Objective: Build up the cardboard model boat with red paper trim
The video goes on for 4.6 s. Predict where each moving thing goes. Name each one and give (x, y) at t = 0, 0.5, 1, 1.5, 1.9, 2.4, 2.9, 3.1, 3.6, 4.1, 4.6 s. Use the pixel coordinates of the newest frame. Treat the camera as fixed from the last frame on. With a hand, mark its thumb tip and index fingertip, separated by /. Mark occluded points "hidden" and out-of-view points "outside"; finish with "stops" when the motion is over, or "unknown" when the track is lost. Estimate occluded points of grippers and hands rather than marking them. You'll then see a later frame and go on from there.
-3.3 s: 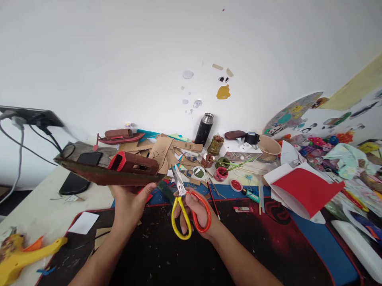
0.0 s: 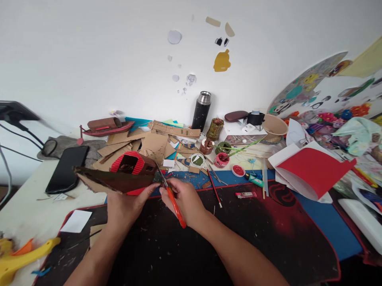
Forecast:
cardboard model boat with red trim: (121, 175) (117, 174) (114, 174) (109, 176) (111, 176) (123, 177) (127, 176) (126, 176) (127, 174) (115, 176) (119, 178)
brown cardboard piece: (154, 148) (156, 148) (156, 145) (157, 146) (159, 147) (161, 149) (162, 150) (162, 150) (162, 151) (166, 149) (167, 149)
right hand: (157, 192)/(161, 195) (161, 193)/(161, 194) (151, 198)/(153, 191) (148, 227)/(152, 193) (152, 198)/(156, 194) (154, 193)/(158, 195) (154, 192)/(162, 198) (153, 192)/(161, 198) (156, 193)/(163, 198) (151, 196)/(159, 196) (154, 194)/(161, 196)

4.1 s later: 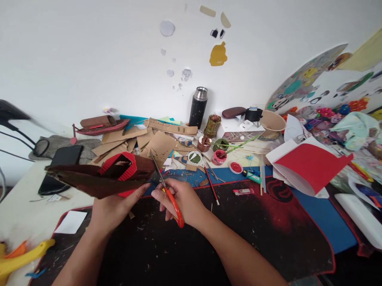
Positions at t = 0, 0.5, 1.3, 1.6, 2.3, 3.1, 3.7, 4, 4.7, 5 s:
cardboard model boat with red trim: (109, 176) (112, 178) (113, 175) (115, 177) (107, 178) (94, 171) (100, 167) (106, 169) (99, 173) (88, 177)
scissors with red and yellow handles: (168, 195) (170, 194) (170, 193) (168, 194) (168, 196) (166, 203) (173, 201) (175, 199) (173, 195) (172, 193)
left hand: (144, 181)/(139, 180) (147, 182)/(142, 182) (147, 185)/(143, 178) (145, 184)/(143, 182) (142, 181)/(140, 183) (131, 176)/(128, 171) (131, 178)/(129, 177) (134, 181)/(132, 178) (136, 182)/(128, 179) (134, 184)/(127, 183)
right hand: (145, 196)/(155, 195) (148, 194)/(157, 195) (159, 191)/(166, 198) (147, 197)/(158, 199) (145, 203)/(156, 196) (144, 213)/(152, 206) (157, 201)/(160, 204) (154, 203)/(161, 202) (152, 196)/(159, 197) (149, 194)/(157, 195)

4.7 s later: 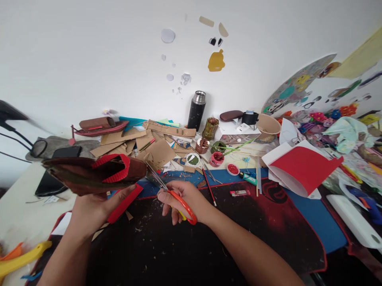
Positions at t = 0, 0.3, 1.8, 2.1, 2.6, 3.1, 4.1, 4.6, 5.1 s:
cardboard model boat with red trim: (98, 174) (88, 178) (98, 177) (101, 177) (99, 184) (110, 186) hidden hidden (104, 181)
scissors with red and yellow handles: (172, 195) (171, 194) (168, 196) (170, 193) (166, 197) (168, 204) (171, 203) (170, 201) (170, 199)
brown cardboard piece: (160, 153) (161, 155) (162, 161) (167, 159) (165, 161) (169, 163) hidden hidden (169, 165)
left hand: (135, 183)/(128, 180) (133, 185)/(126, 184) (131, 186)/(122, 185) (144, 180)/(139, 177) (133, 184)/(130, 184) (127, 192)/(135, 186) unknown
right hand: (151, 197)/(158, 198) (148, 195)/(156, 196) (156, 199)/(164, 203) (151, 196)/(162, 198) (144, 204)/(154, 200) (145, 229)/(155, 204) (145, 212)/(157, 206) (145, 203)/(156, 205) (150, 203)/(168, 207)

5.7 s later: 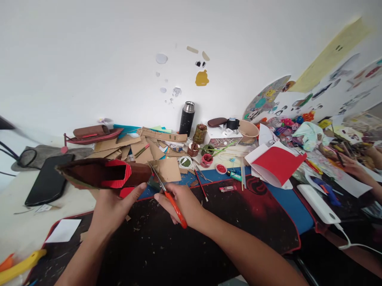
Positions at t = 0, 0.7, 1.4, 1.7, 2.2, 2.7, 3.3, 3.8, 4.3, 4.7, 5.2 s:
cardboard model boat with red trim: (106, 174) (114, 182) (128, 186) (120, 183) (120, 182) (127, 183) (122, 181) (115, 179) (117, 181) (119, 182) (125, 182)
scissors with red and yellow handles: (169, 197) (170, 201) (170, 200) (170, 200) (171, 199) (171, 199) (170, 199) (170, 201) (174, 205) (174, 201) (172, 202)
brown cardboard piece: (169, 169) (170, 176) (170, 174) (170, 175) (172, 177) (172, 178) (171, 181) (170, 183) (170, 185) stops
left hand: (144, 180)/(140, 171) (145, 184)/(137, 178) (145, 185)/(132, 169) (144, 184)/(132, 181) (148, 186)/(137, 182) (149, 186)/(136, 177) (147, 189)/(137, 184) (143, 190)/(139, 181) (148, 192)/(141, 183) (147, 191)/(139, 183) (147, 192)/(142, 185)
right hand: (148, 200)/(160, 203) (148, 217)/(156, 204) (152, 197)/(156, 204) (150, 199)/(157, 204) (152, 199)/(158, 204) (153, 198)/(164, 205) (154, 204)/(167, 207) (153, 208)/(164, 209) (156, 222)/(161, 210) (156, 206)/(168, 212) (156, 207)/(174, 212)

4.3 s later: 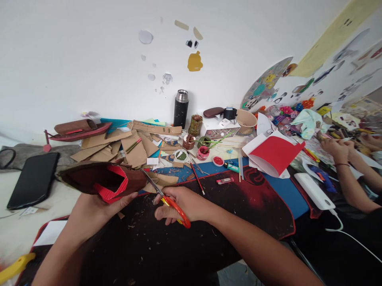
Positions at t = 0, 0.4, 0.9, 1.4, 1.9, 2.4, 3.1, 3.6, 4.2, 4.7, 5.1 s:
cardboard model boat with red trim: (103, 180) (106, 180) (113, 180) (115, 179) (65, 168) (69, 168) (74, 168) (94, 168) (123, 172) (104, 171) (105, 170)
scissors with red and yellow handles: (168, 201) (168, 197) (166, 198) (166, 203) (163, 199) (174, 188) (175, 174) (170, 157) (155, 172) (159, 185) (160, 189)
brown cardboard piece: (165, 180) (166, 179) (163, 181) (166, 185) (165, 182) (161, 178) (165, 164) (154, 153) stops
left hand: (138, 190)/(132, 180) (137, 189)/(131, 180) (139, 189)/(135, 182) (140, 188)/(136, 180) (111, 177)/(107, 171) unknown
right hand: (147, 222)/(155, 206) (149, 203)/(162, 209) (150, 204)/(168, 208) (149, 208)/(170, 209) (144, 207)/(157, 206) (159, 191)/(168, 175) (170, 171)/(172, 173) (155, 149)/(165, 157) (135, 174)/(143, 174) (153, 173)/(143, 182) (151, 183)/(142, 189)

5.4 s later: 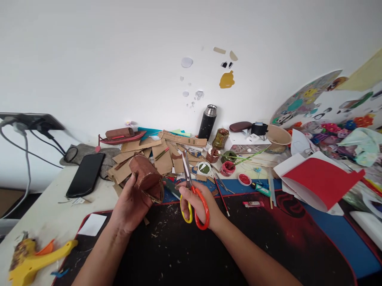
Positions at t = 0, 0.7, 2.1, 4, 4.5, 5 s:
cardboard model boat with red trim: (147, 179) (161, 182) (123, 180) hidden hidden (138, 190)
scissors with red and yellow handles: (191, 195) (188, 183) (188, 190) (179, 201) stops
left hand: (140, 172)/(151, 171) (155, 174)/(163, 174) (156, 176)/(145, 168) unknown
right hand: (179, 186)/(177, 189) (172, 178)/(176, 178) (176, 182)/(174, 186) (160, 198)/(166, 199) stops

